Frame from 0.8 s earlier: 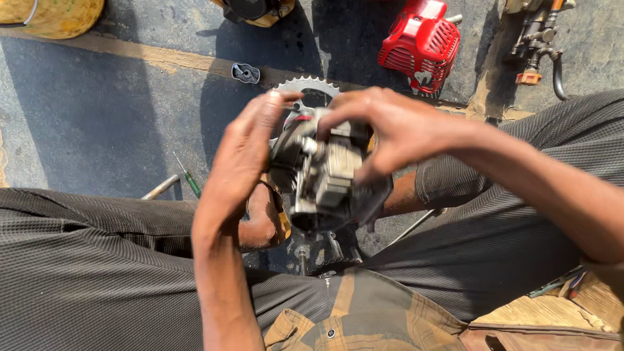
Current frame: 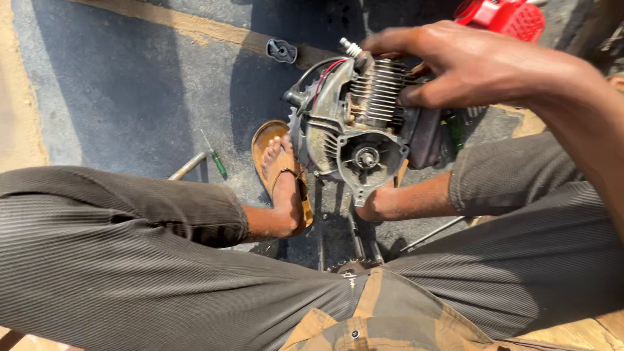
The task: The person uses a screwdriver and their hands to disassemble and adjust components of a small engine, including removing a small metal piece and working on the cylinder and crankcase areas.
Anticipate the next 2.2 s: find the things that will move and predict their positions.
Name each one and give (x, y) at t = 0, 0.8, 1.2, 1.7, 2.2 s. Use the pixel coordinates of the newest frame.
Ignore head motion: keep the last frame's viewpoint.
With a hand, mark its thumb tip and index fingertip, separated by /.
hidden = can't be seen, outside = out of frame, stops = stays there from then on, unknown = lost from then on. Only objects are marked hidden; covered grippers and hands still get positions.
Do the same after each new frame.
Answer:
small metal engine with finned cylinder: (361, 122) (346, 121) (349, 122) (359, 122) (373, 117)
green-handled screwdriver: (215, 158) (214, 133) (233, 135) (304, 143) (357, 151)
left hand: (104, 130)/(83, 93) (211, 138)/(204, 124) (200, 123)/(179, 85) (342, 185)/(337, 113) (385, 157)/(393, 127)
right hand: (407, 101)/(367, 47) (380, 85)/(354, 26) (397, 82)/(362, 34) (381, 84)/(372, 35) (389, 81)/(384, 46)

